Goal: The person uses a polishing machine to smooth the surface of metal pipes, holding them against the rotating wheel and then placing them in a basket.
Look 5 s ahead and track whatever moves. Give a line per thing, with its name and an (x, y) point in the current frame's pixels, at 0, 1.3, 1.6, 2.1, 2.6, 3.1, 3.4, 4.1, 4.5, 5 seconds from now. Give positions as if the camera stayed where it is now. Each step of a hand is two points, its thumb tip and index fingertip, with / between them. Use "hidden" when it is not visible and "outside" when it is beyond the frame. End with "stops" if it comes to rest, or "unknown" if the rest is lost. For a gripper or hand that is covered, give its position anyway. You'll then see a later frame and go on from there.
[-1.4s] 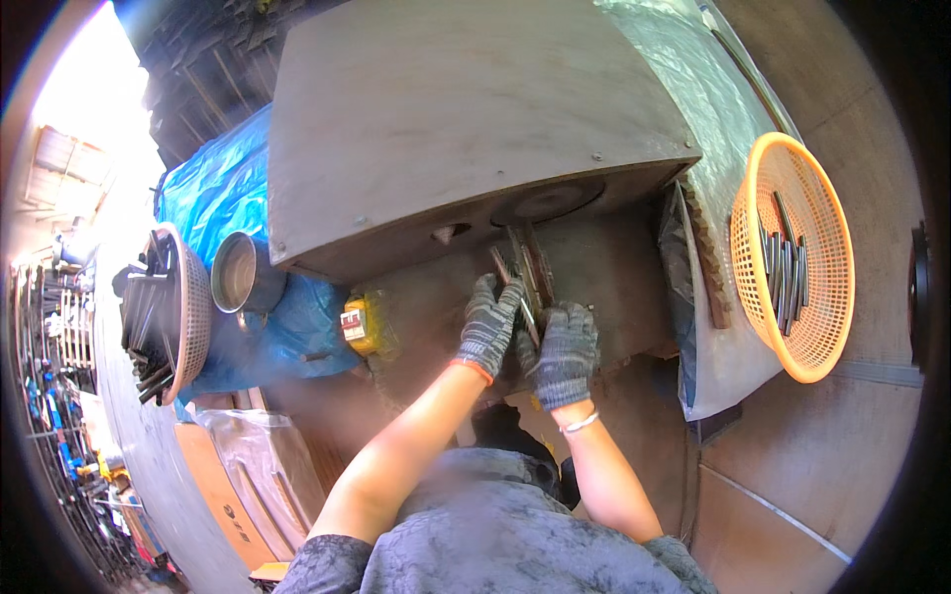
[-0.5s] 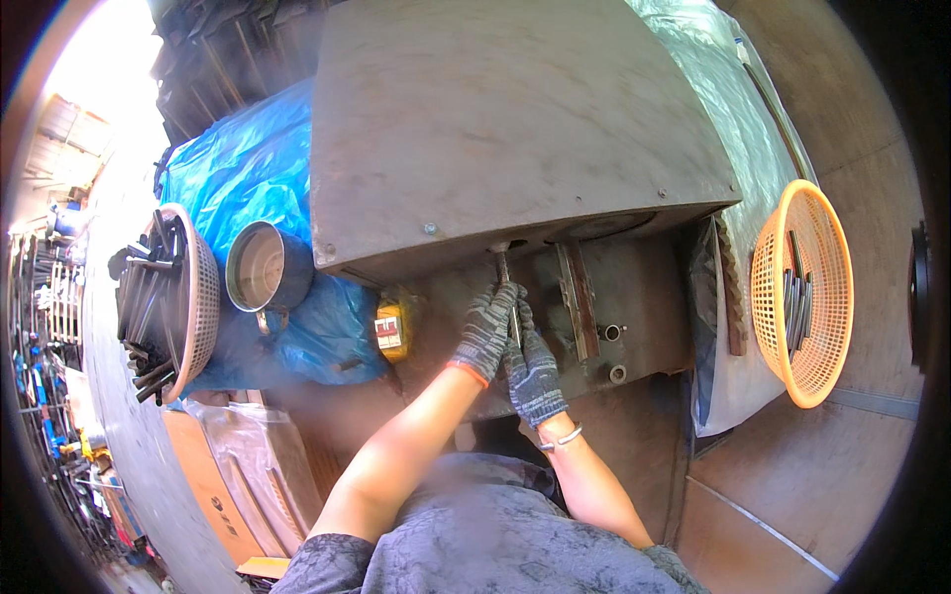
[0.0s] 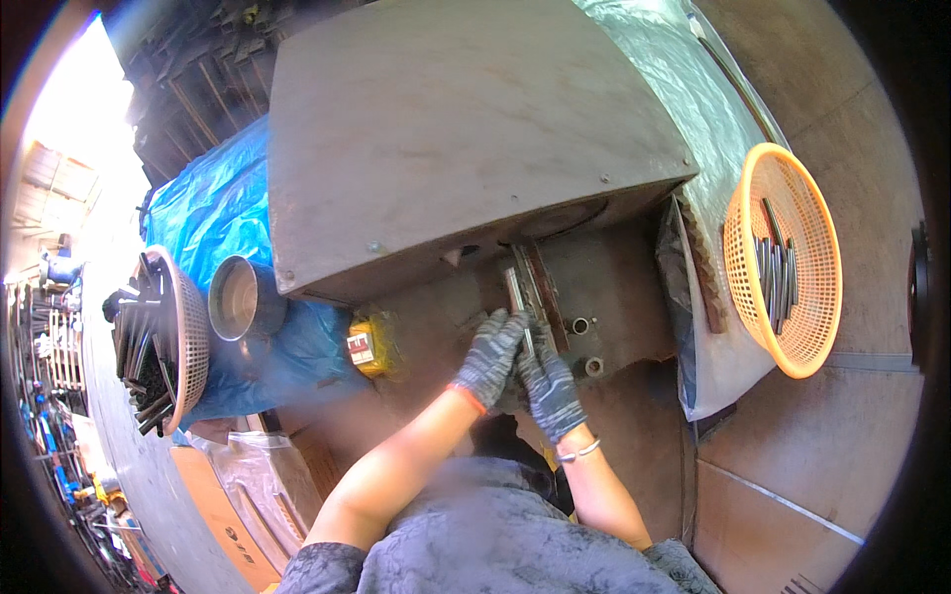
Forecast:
dark metal pipe: (522, 313) (515, 338) (258, 342) (223, 299) (226, 313) (549, 305) (547, 291) (529, 282) stops
left hand: (518, 312)/(528, 317) (519, 338)/(520, 327) (277, 338)/(263, 322) (228, 296)/(221, 292) (242, 304)/(228, 284) (556, 346)/(572, 328) (537, 312)/(520, 282) (542, 307)/(524, 300) (540, 309)/(520, 302) (545, 309)/(529, 303)
right hand: (521, 356)/(520, 336) (530, 377)/(535, 356) (513, 378)/(521, 348) (512, 393)/(517, 368) (506, 394)/(514, 364) (556, 374)/(567, 356) (552, 344)/(563, 326) (548, 330)/(564, 302) (544, 334)/(553, 318) (546, 334)/(555, 319)

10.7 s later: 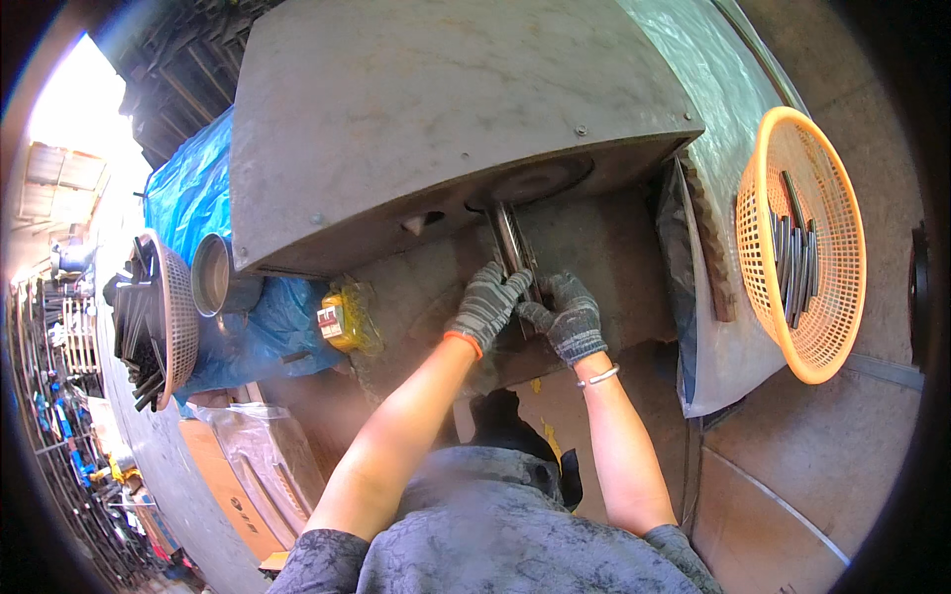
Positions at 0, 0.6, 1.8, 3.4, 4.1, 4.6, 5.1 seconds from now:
left hand: (522, 274)/(506, 269) (532, 273)/(522, 279) stops

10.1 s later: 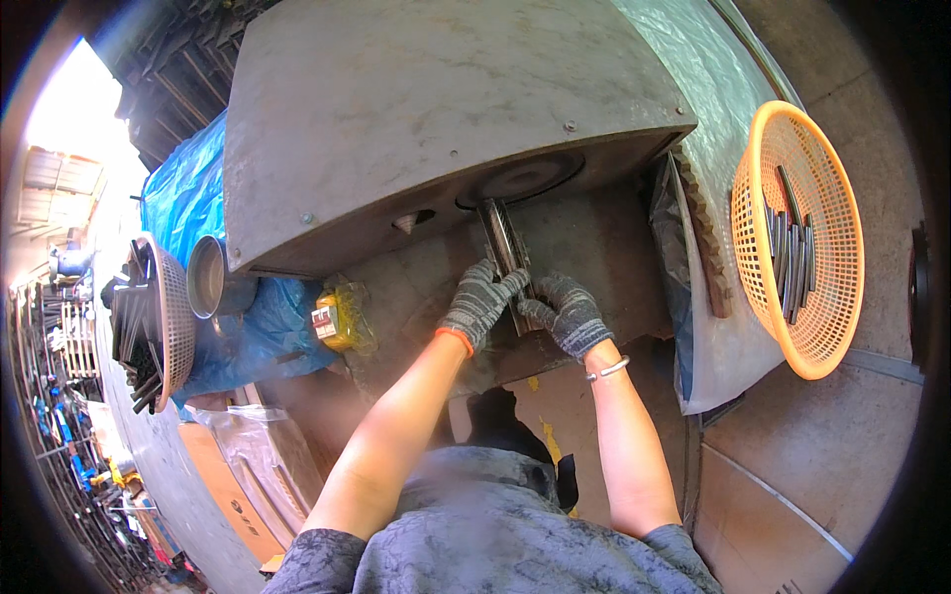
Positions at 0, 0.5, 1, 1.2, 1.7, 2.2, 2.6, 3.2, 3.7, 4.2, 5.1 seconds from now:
dark metal pipe: (504, 249) (505, 249) (506, 251) (511, 253) (486, 276) (443, 274) (438, 267) (488, 285) (542, 234) (536, 229) (501, 324)
left hand: (528, 272)/(515, 270) (525, 273)/(510, 273) (525, 272)/(508, 274) (526, 269)/(510, 267) (495, 274)/(488, 266) (441, 266)/(457, 265) (435, 257)/(452, 262) (477, 279)/(484, 280) (546, 237)/(555, 243) (543, 222)/(550, 230) (491, 298)/(496, 268)
right hand: (519, 305)/(532, 292) (518, 304)/(532, 293) (514, 307)/(531, 294) (516, 306)/(543, 266) (507, 322)/(528, 292) (452, 313)/(454, 300) (442, 313)/(453, 288) (485, 330)/(495, 316) (545, 265)/(558, 244) (552, 248)/(541, 251) (510, 372)/(510, 362)

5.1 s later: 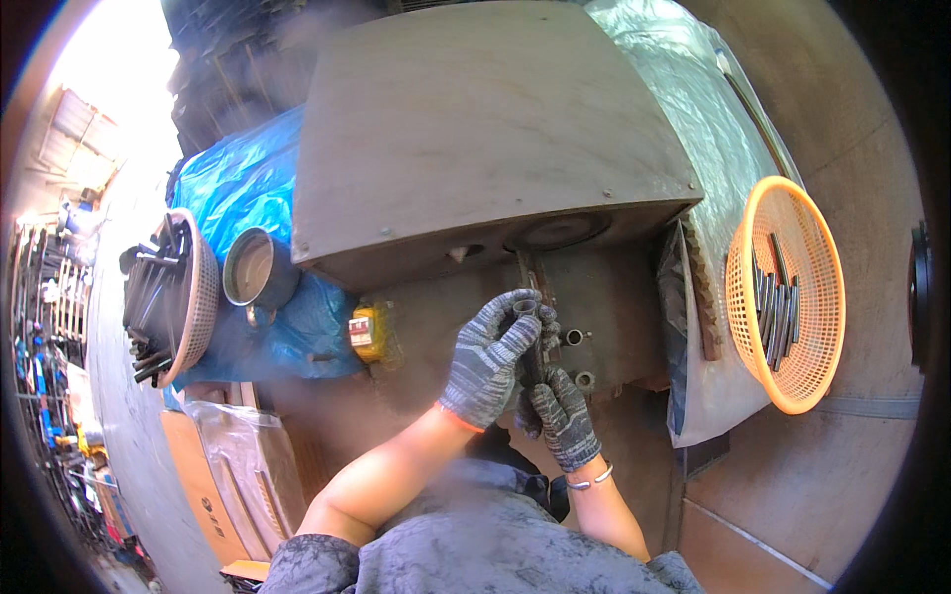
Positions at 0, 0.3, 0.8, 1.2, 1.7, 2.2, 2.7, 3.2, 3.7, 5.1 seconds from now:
dark metal pipe: (530, 347) (456, 356) (365, 358) (334, 355) (309, 358) (244, 399) (236, 402) (260, 364) (264, 363) (285, 357)
small dark pipe fitting: (318, 358) (318, 358) (318, 358) (318, 358) (318, 358) (318, 358) (245, 346) (269, 355) (270, 358) (317, 409)
left hand: (529, 322)/(534, 299) (448, 328)/(453, 304) (346, 326)/(354, 304) (313, 322)/(323, 305) (290, 319)/(306, 303) (233, 374)/(245, 373) (241, 396)/(230, 377) (262, 371)/(257, 348) (275, 367)/(275, 337) (262, 327)/(283, 322)
right hand: (531, 392)/(531, 384) (466, 398)/(466, 379) (378, 400)/(383, 394) (351, 395)/(355, 392) (321, 404)/(326, 400) (280, 385)/(277, 363) (255, 351)/(257, 338) (268, 367)/(265, 345) (271, 373)/(267, 350) (318, 413)/(314, 385)

